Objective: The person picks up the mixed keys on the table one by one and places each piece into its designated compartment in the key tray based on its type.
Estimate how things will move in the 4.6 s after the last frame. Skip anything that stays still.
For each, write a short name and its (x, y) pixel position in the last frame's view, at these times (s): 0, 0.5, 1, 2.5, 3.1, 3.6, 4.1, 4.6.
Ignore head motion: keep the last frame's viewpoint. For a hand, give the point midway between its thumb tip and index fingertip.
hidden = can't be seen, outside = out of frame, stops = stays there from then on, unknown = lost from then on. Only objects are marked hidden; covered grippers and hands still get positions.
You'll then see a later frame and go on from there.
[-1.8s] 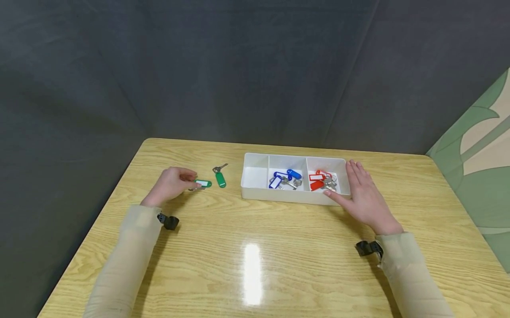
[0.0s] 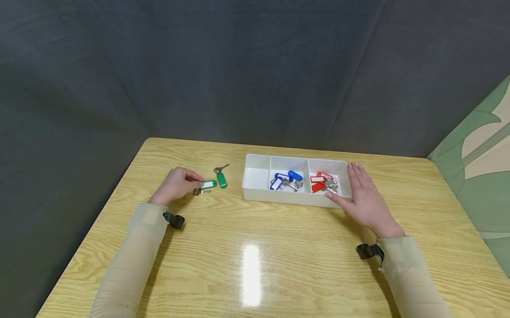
key with green tag: (206, 185) (206, 185) (208, 180) (217, 165) (224, 160) (228, 156) (235, 153) hidden
left hand: (209, 183) (209, 182) (210, 177) (219, 163) (225, 159) (230, 154) (237, 151) unknown

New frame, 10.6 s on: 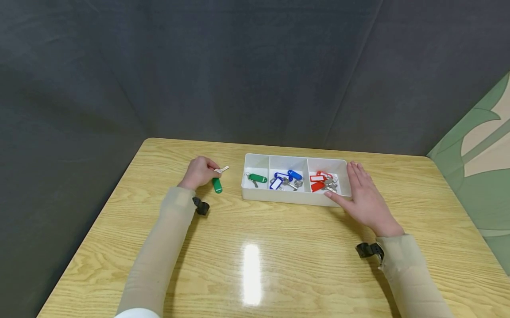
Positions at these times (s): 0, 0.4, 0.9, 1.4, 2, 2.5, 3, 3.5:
key with green tag: (218, 180) (217, 180) (217, 181) (218, 181) (219, 180) (219, 177) (219, 171) (223, 162)
left hand: (225, 172) (226, 172) (227, 174) (228, 171) (226, 168) (225, 165) (226, 159) (228, 150)

